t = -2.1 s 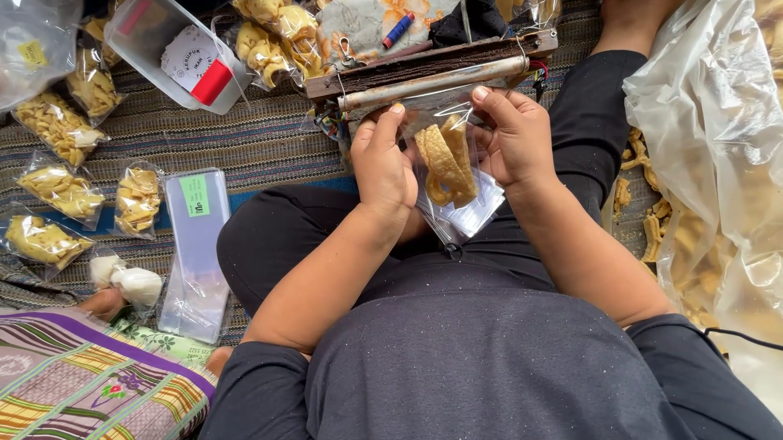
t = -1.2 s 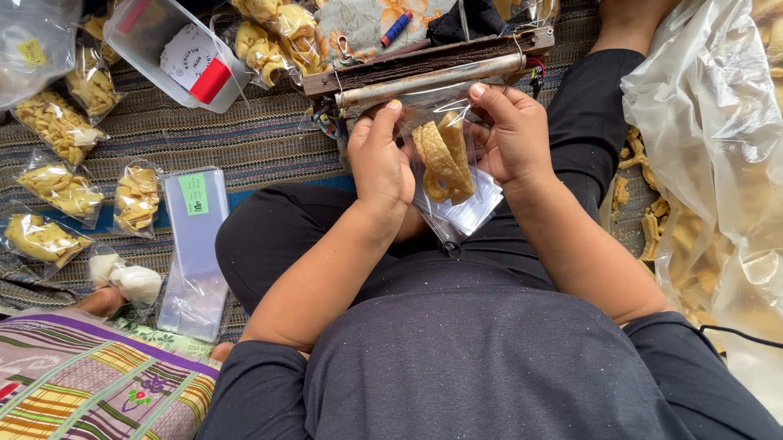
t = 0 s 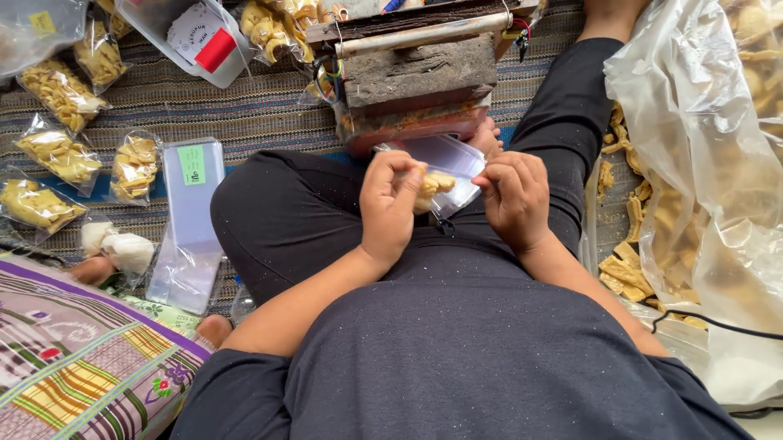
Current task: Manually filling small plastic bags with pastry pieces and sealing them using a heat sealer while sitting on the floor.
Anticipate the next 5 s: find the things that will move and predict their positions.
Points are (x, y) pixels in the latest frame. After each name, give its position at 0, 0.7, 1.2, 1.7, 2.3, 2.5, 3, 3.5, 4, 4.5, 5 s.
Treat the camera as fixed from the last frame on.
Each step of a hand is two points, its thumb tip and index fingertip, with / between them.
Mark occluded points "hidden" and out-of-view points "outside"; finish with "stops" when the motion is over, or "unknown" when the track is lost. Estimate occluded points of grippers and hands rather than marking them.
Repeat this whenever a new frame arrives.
small clear bag filled with pastry: (434, 186) (458, 192) hidden hidden hidden hidden hidden hidden hidden hidden hidden
small clear plastic bag: hidden hidden hidden (457, 182) (429, 184) (438, 192) (421, 193) (426, 182) (488, 173) (471, 176) (465, 175)
long curved pastry piece: hidden hidden hidden hidden hidden hidden hidden hidden (645, 153) (571, 176) (513, 172)
left hand: (421, 166)/(419, 171) (379, 211)/(422, 157) (422, 189)/(422, 183) (419, 194)/(425, 164) (400, 168)/(400, 165) (382, 152)/(398, 160) (403, 175)/(408, 165) (408, 197)/(418, 160) (472, 190)/(512, 165) (466, 191)/(492, 142) (454, 196)/(475, 145)
right hand: (470, 178)/(482, 175) (495, 223)/(477, 192) (488, 174)/(496, 158) (509, 150)/(502, 149) (622, 171)/(647, 157) (726, 175)/(721, 178) (660, 176)/(660, 171) (621, 188)/(636, 158) (612, 177)/(747, 130) (545, 193)/(657, 186) (558, 201)/(532, 152)

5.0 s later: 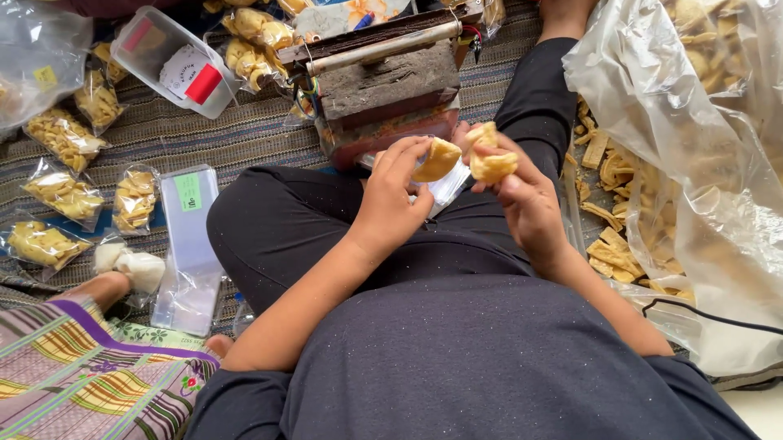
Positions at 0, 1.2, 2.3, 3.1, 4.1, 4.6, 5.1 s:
small clear plastic bag: (428, 169) (426, 139) (376, 156) (393, 175) (403, 166) (448, 181) (418, 154)
long curved pastry piece: (465, 159) (421, 140) (394, 176) (391, 175) (394, 163) (447, 181) (421, 165)
left hand: (421, 190)/(432, 141) (438, 204)/(469, 187) (395, 170)/(384, 143) (401, 171)/(386, 141) (454, 206)/(446, 184) (456, 205)/(432, 148) (437, 209)/(421, 144)
right hand: (505, 179)/(481, 141) (456, 192)/(459, 171) (461, 214)/(430, 191) (445, 210)/(440, 202) (454, 200)/(456, 184) (520, 207)/(480, 158) (558, 131)/(560, 100)

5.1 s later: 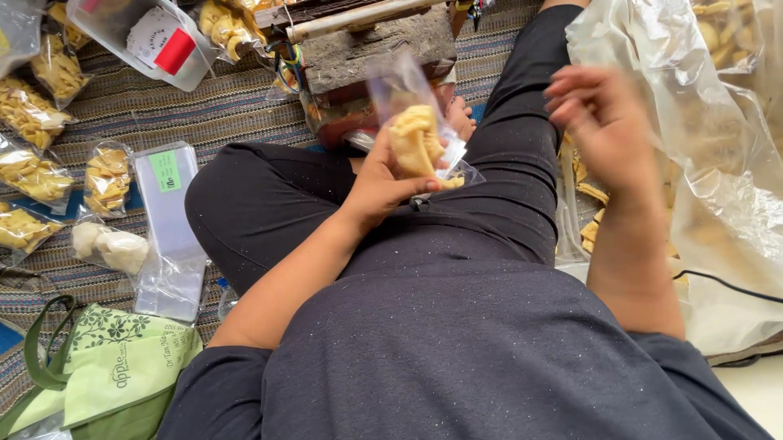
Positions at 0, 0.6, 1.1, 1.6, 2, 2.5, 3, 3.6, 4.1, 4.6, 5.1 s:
small clear plastic bag: (414, 132) (404, 132) (414, 135) (432, 143) (426, 146) (432, 143) (440, 177) (432, 189) (443, 195) (439, 228) (430, 230)
long curved pastry piece: (416, 144) (408, 146) (416, 151) (431, 155) (426, 161) (428, 152) (437, 179) (427, 192) (438, 198) (431, 243) (427, 234)
small curled pastry piece: hidden hidden hidden hidden hidden hidden (489, 136) (479, 158) (457, 202) (451, 209) hidden
left hand: (433, 191)/(417, 122) (426, 153)/(404, 111) (434, 159)/(413, 115) (422, 145)/(432, 117) (417, 145)/(429, 125) (436, 173)/(434, 128) (449, 205)/(447, 163) (439, 220)/(435, 174) (447, 226)/(449, 179) (447, 235)/(457, 186) (443, 262)/(438, 202)
right hand: (561, 109)/(564, 76) (563, 160)/(583, 130) (573, 172)/(578, 152) (630, 181)/(655, 145) (573, 134)/(585, 104) (603, 129)/(609, 123) (500, 148)/(516, 128) (494, 171)/(502, 161) (476, 200)/(457, 188) (480, 202)/(480, 195) (473, 228)/(482, 215)

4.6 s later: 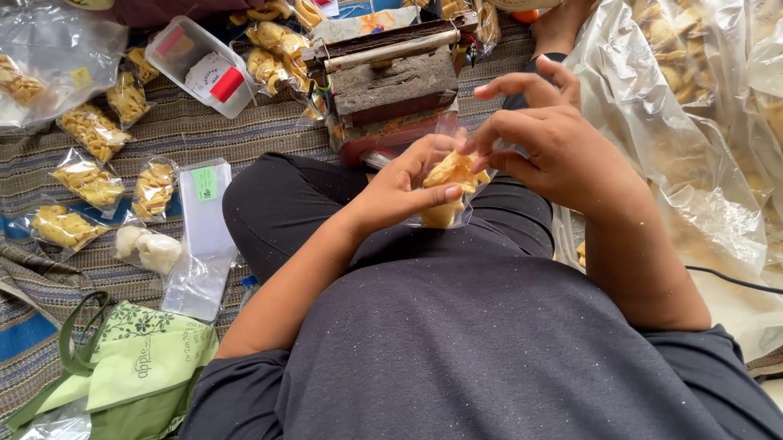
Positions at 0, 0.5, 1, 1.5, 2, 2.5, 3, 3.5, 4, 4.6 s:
small clear plastic bag: (448, 189) (440, 192) (438, 198) (434, 205) (418, 179) (415, 145) (412, 137) (410, 117) stops
long curved pastry piece: (440, 203) (437, 195) (438, 201) (431, 207) (417, 184) (415, 146) (411, 148) (410, 127) stops
left hand: (455, 194)/(463, 154) (450, 219)/(447, 167) (410, 195)/(408, 183) (393, 188)/(394, 193) (390, 158)/(395, 153) (395, 131)/(386, 133) (377, 93)/(376, 94) (370, 76)/(368, 83) stops
right hand: (482, 165)/(482, 156) (477, 190)/(484, 178) (473, 204)/(482, 197) (488, 194)/(497, 198) (459, 155)/(453, 148) (442, 123)/(450, 122) (435, 82)/(436, 86) (424, 59)/(429, 63) stops

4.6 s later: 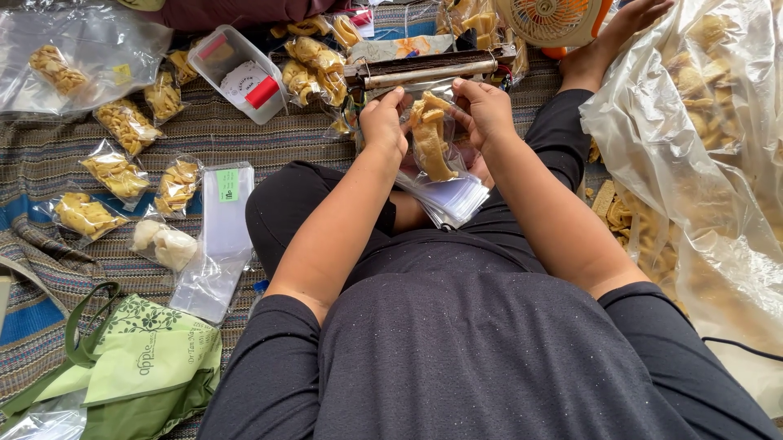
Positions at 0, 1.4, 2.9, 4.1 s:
small clear plastic bag: (432, 134) (408, 178) hidden hidden
long curved pastry piece: (431, 144) (413, 186) hidden hidden
small clear plastic bag: hidden hidden (441, 174) (401, 188)
left hand: (395, 90)/(396, 95) (407, 182)/(397, 141) (396, 181)/(396, 174) (397, 198)/(389, 197)
right hand: (460, 79)/(460, 87) (451, 217)/(437, 181) (491, 171)/(481, 170) (585, 211)/(595, 199)

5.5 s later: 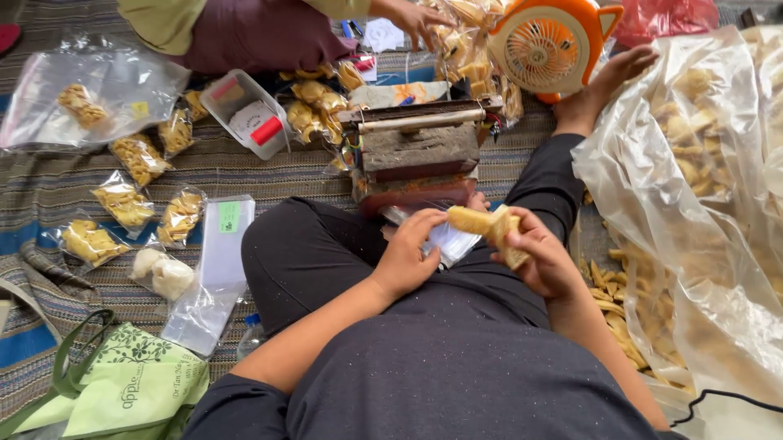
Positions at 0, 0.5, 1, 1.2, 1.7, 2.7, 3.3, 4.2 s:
small clear plastic bag: (418, 230) (378, 218) (407, 214) (405, 211) (411, 208) (411, 207) (427, 201) (427, 232)
flat pastry strips: (492, 230) (444, 233) (452, 238) (442, 223) (445, 222) (436, 227) (430, 206) (434, 240)
left hand: (433, 250)/(448, 218) (415, 237)/(422, 202) (426, 248)/(445, 221) (418, 234)/(430, 203) (427, 240)/(448, 207) (434, 256)/(464, 230) (423, 245)/(453, 220) (425, 252)/(446, 228)
right hand: (511, 237)/(510, 209) (455, 244)/(460, 223) (436, 244)/(452, 223) (446, 240)/(450, 214) (443, 237)/(443, 228) (462, 244)/(459, 240) (587, 259)/(586, 245) (598, 300)/(594, 287)

